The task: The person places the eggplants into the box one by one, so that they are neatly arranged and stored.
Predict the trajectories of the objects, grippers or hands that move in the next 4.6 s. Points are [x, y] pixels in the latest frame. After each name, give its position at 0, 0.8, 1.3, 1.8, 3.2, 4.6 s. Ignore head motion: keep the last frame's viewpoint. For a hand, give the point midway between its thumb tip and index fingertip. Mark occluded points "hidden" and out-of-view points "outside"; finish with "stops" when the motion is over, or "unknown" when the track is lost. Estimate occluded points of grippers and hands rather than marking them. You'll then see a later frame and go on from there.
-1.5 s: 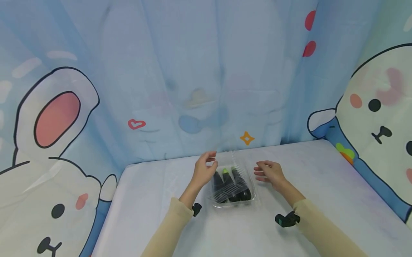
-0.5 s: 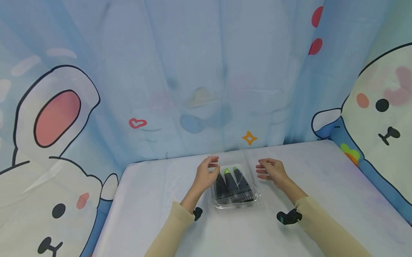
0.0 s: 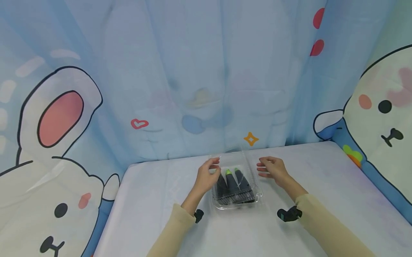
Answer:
left hand: [231, 161] [233, 163] [233, 163] [234, 165] [236, 166] [238, 168]

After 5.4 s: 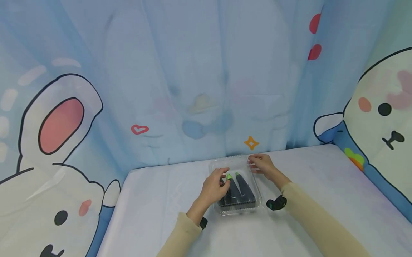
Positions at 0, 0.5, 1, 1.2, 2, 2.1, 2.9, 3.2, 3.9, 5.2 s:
left hand: [240, 173] [240, 173] [231, 167] [226, 167] [227, 169] stops

